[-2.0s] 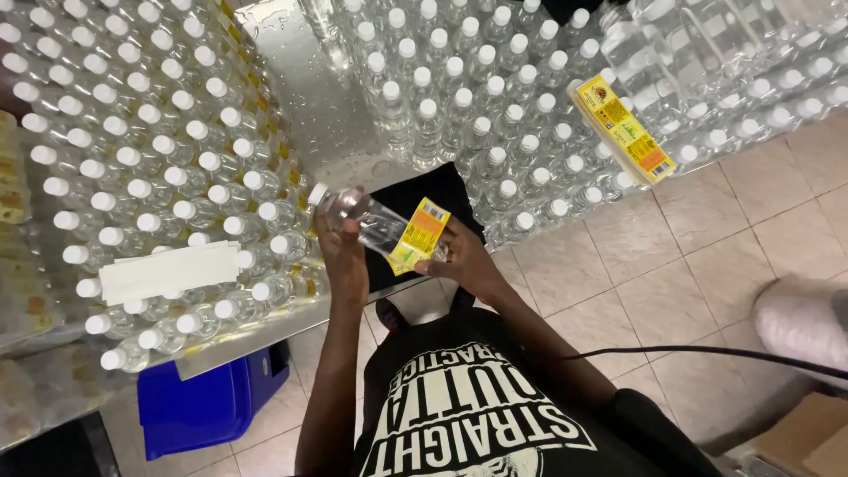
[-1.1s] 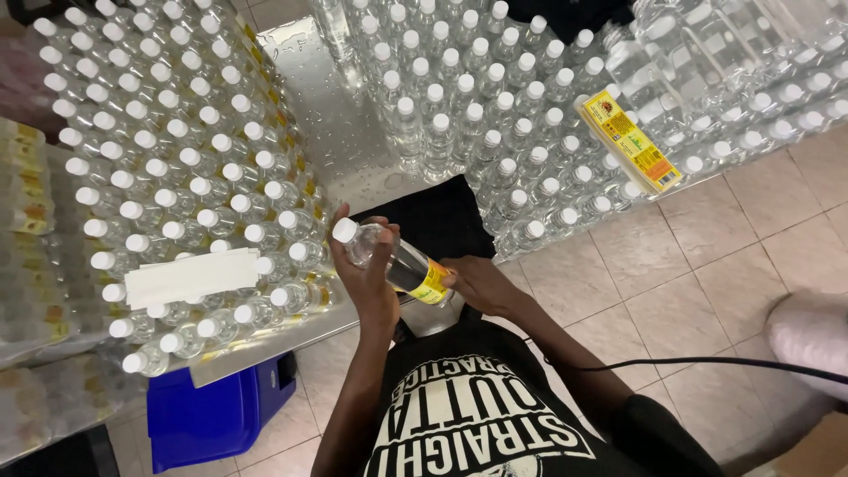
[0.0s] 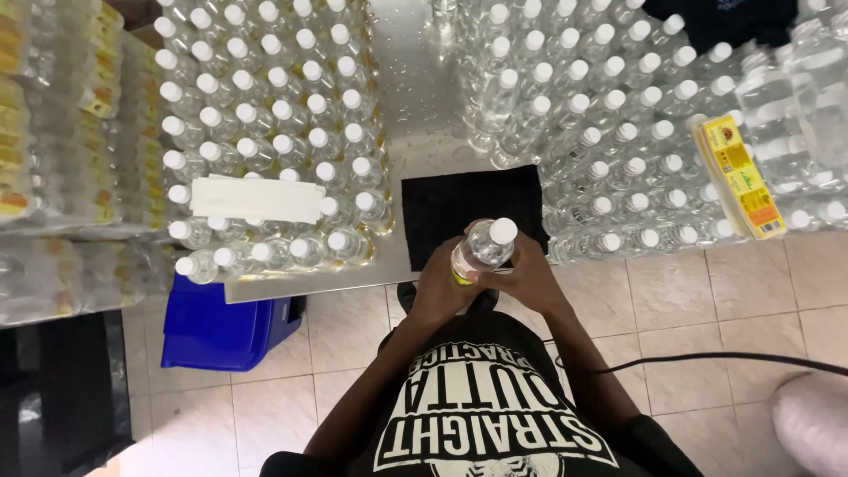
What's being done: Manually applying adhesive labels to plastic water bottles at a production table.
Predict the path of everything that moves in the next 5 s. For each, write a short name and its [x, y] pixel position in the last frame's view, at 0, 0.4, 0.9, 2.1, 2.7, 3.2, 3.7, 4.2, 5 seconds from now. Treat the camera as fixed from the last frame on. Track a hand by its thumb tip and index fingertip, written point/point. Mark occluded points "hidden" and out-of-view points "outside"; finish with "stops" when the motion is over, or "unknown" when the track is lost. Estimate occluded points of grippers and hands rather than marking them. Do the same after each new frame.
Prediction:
clear water bottle with yellow label: [482, 250] [413, 257] [384, 244] [379, 237] stops
clear water bottle with white cap: hidden hidden hidden hidden outside [455, 121] [477, 215] [488, 214] [509, 197]
yellow adhesive label: hidden hidden hidden hidden hidden hidden [740, 165] [752, 174] [556, 209]
left hand: [489, 280]/[475, 248] [415, 301]/[399, 280] [400, 266]/[398, 266] [444, 48]/[423, 39] outside [462, 118]/[432, 108] [492, 198]/[468, 194] [497, 193]/[453, 187] [488, 169]/[506, 168]
right hand: [465, 282]/[475, 226] [407, 281]/[408, 238] [386, 264]/[398, 224] [608, 273]/[600, 253] [610, 245]/[604, 236] [737, 238]/[750, 221] [737, 232]/[751, 201] [765, 225]/[777, 211] [598, 241]/[602, 223]

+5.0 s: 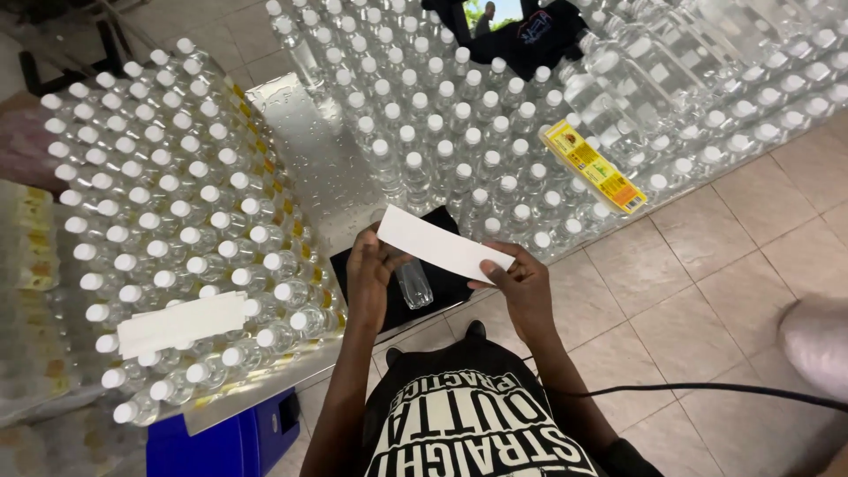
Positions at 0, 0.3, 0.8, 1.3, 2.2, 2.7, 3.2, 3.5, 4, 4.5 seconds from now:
yellow adhesive label: [444, 246] [436, 256] [439, 255] [450, 270] [438, 269] [442, 270] [424, 268] [444, 274] [448, 271] [415, 260]
white label backing strip: hidden hidden hidden hidden hidden hidden [371, 274] [217, 310] [186, 323] [186, 323]
left hand: [369, 233]/[390, 226] [375, 240]/[378, 230] [418, 253]/[415, 239] [440, 257]/[438, 245] [430, 258]/[412, 233] [445, 282]/[447, 251] [326, 269]/[348, 255] [136, 327]/[154, 317] [104, 335]/[94, 338] [415, 284]/[403, 255]
right hand: [485, 262]/[486, 245] [471, 270]/[476, 252] [422, 267]/[435, 236] [446, 256]/[450, 245] [457, 266]/[455, 259] [438, 278]/[436, 269] [460, 271]/[451, 261] [496, 262]/[487, 250] [481, 263]/[470, 252] [429, 270]/[419, 253]

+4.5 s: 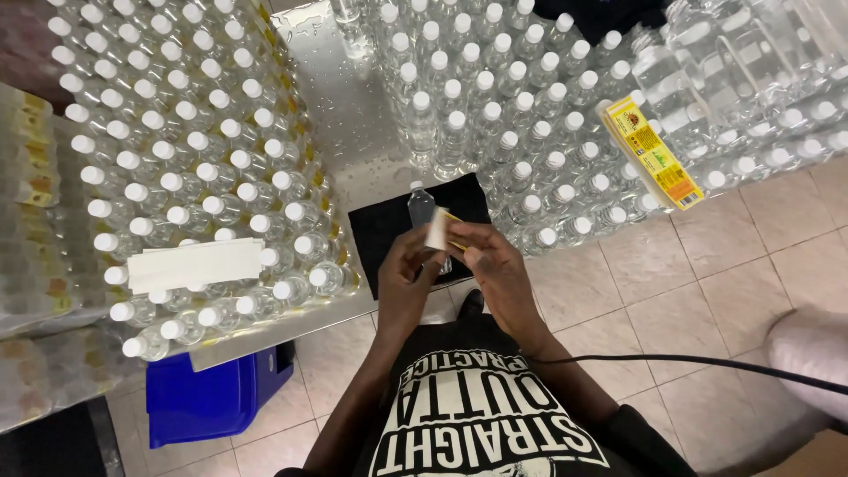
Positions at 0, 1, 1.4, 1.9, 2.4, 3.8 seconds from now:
clear water bottle with white cap: [423, 216] [423, 216] [423, 216] [423, 216] [423, 216] [462, 237]
yellow adhesive label: [447, 232] [428, 247] [430, 247] [430, 248] [431, 249] [503, 261]
left hand: [443, 257]/[432, 225] [412, 248]/[407, 254] [415, 249]/[410, 255] [414, 249]/[409, 256] [420, 252]/[415, 258] [473, 212]/[423, 201]
right hand: [462, 246]/[452, 226] [445, 245]/[450, 248] [448, 249]/[450, 248] [447, 249]/[449, 249] [442, 253]/[448, 249] [472, 274]/[485, 218]

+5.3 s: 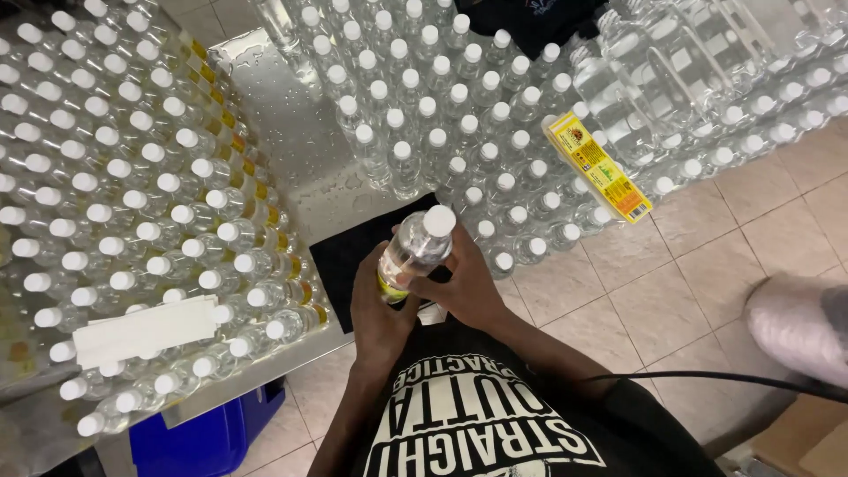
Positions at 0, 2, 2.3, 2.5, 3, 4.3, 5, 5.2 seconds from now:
clear water bottle with white cap: [415, 252] [209, 34] stops
clear water bottle with white cap: hidden hidden outside outside [348, 222] [404, 260] stops
yellow adhesive label: [395, 277] [218, 45] stops
yellow adhesive label: hidden hidden hidden hidden hidden [618, 169] [634, 183] [581, 243]
left hand: [420, 281]/[386, 247] [411, 278]/[392, 251] [406, 283]/[387, 252] [393, 265]/[377, 245] [378, 226]/[323, 207] [388, 282]/[375, 272] [375, 294]/[377, 294] [370, 298]/[375, 296]
right hand: [395, 285]/[414, 219] [225, 43]/[207, 9] outside [266, 17]/[256, 0] [326, 192]/[323, 178] [659, 225]/[650, 210] [666, 237]/[666, 232] [617, 251]/[613, 245]

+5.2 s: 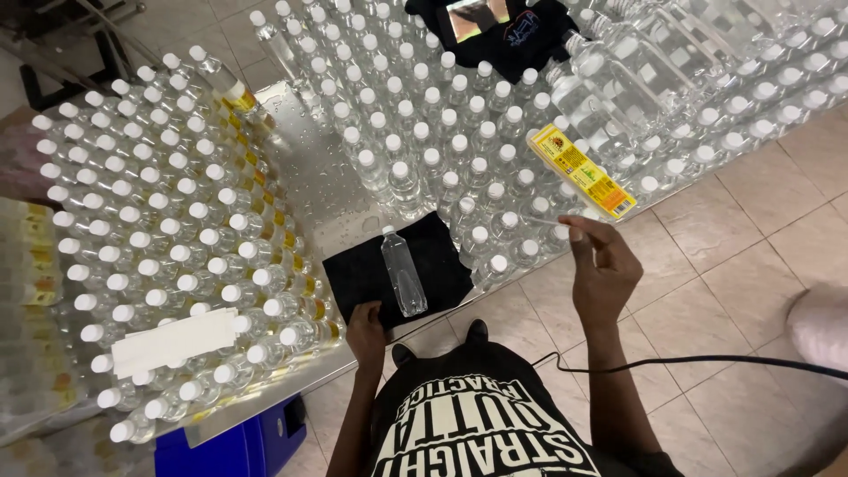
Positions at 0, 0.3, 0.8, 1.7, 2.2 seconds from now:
yellow adhesive label: [543, 223] [467, 285] [443, 298] [426, 287] [464, 261]
left hand: [375, 308]/[380, 306] [404, 292]/[401, 265] [431, 279]/[429, 269] [401, 279]/[408, 274] [431, 298]/[421, 281]
right hand: [574, 225]/[572, 221] [495, 259]/[487, 252] [441, 272]/[436, 245] [412, 290]/[413, 269] [489, 228]/[511, 204]

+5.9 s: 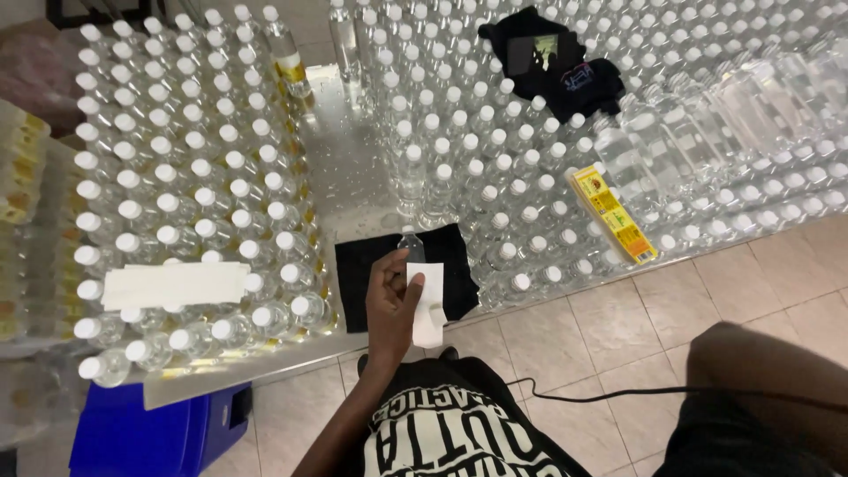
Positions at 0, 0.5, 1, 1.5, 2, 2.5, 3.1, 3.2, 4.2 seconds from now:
yellow adhesive label: [425, 302] [428, 287] [428, 271] [414, 283] [413, 281] [438, 276] [416, 265] [405, 265] [411, 293]
white label backing strip: hidden hidden hidden hidden [187, 292] [169, 290] [178, 285] stops
left hand: [415, 276]/[403, 251] [422, 266]/[407, 242] [416, 291]/[416, 264] [383, 284]/[404, 269] [120, 299]/[128, 289] [207, 282]/[195, 276] [396, 282]/[388, 268] [386, 277]/[380, 267] [396, 291]/[390, 297]

